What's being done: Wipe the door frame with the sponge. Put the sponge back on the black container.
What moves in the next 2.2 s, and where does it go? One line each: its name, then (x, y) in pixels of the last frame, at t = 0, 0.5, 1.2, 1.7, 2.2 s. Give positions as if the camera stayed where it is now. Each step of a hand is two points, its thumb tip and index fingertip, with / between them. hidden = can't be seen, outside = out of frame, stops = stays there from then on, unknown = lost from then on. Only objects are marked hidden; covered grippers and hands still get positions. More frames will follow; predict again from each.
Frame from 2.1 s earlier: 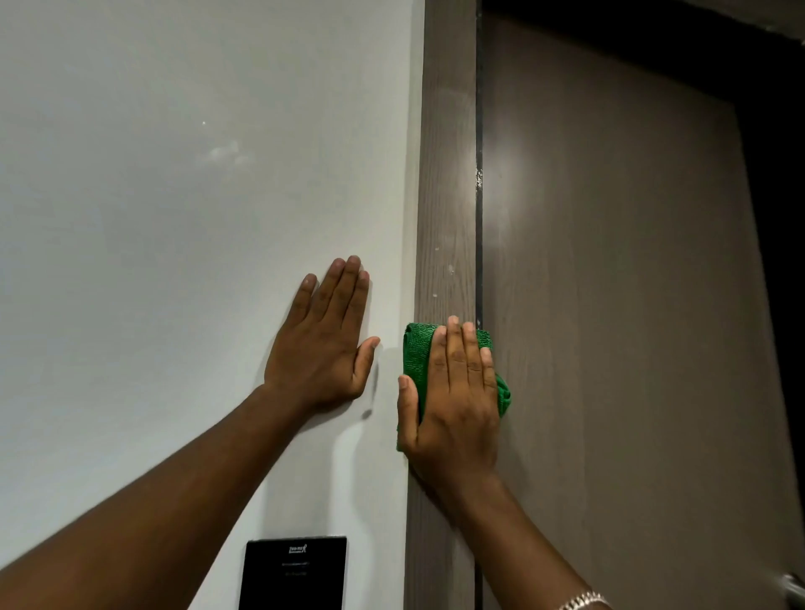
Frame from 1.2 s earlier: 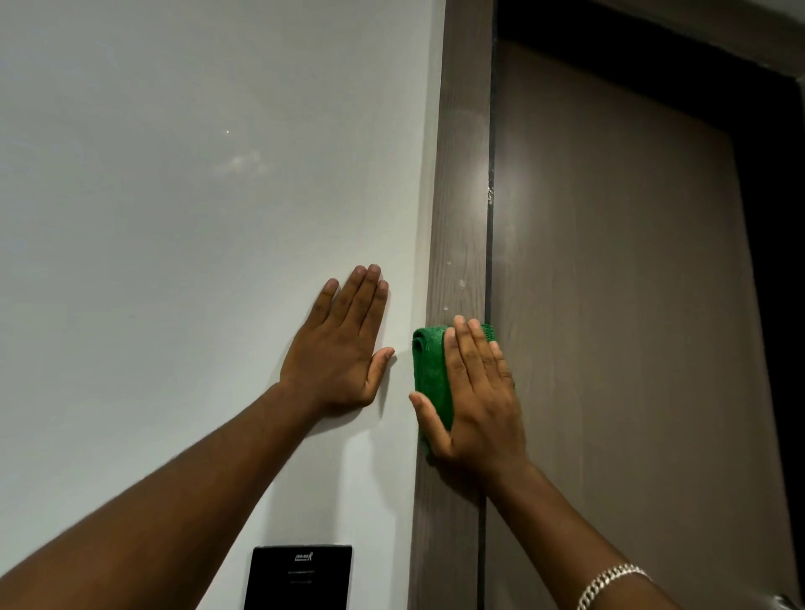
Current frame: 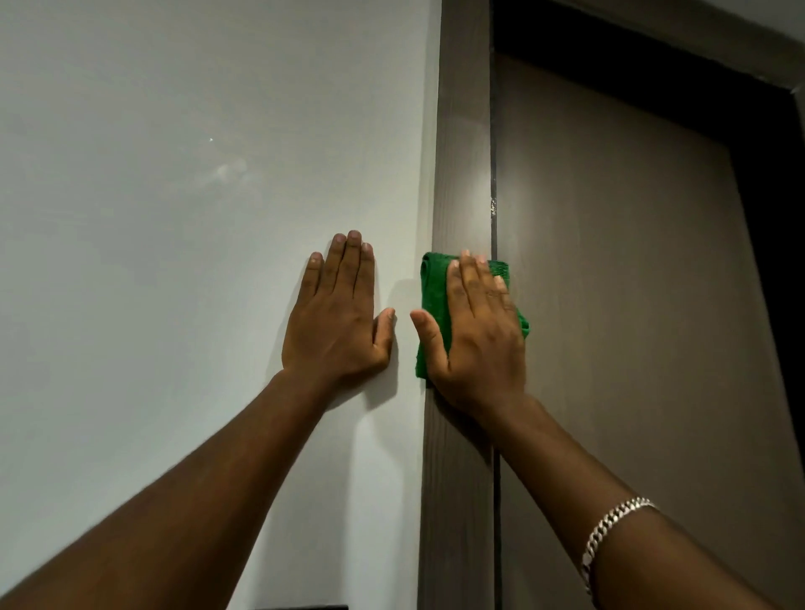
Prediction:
green sponge cloth: (463, 319) (461, 334) (468, 579) hidden hidden
left hand: (387, 310)/(361, 243) (401, 331)/(396, 277) outside/(431, 600) unknown
right hand: (421, 319)/(458, 270) (408, 342)/(447, 281) (459, 601)/(509, 517) unknown

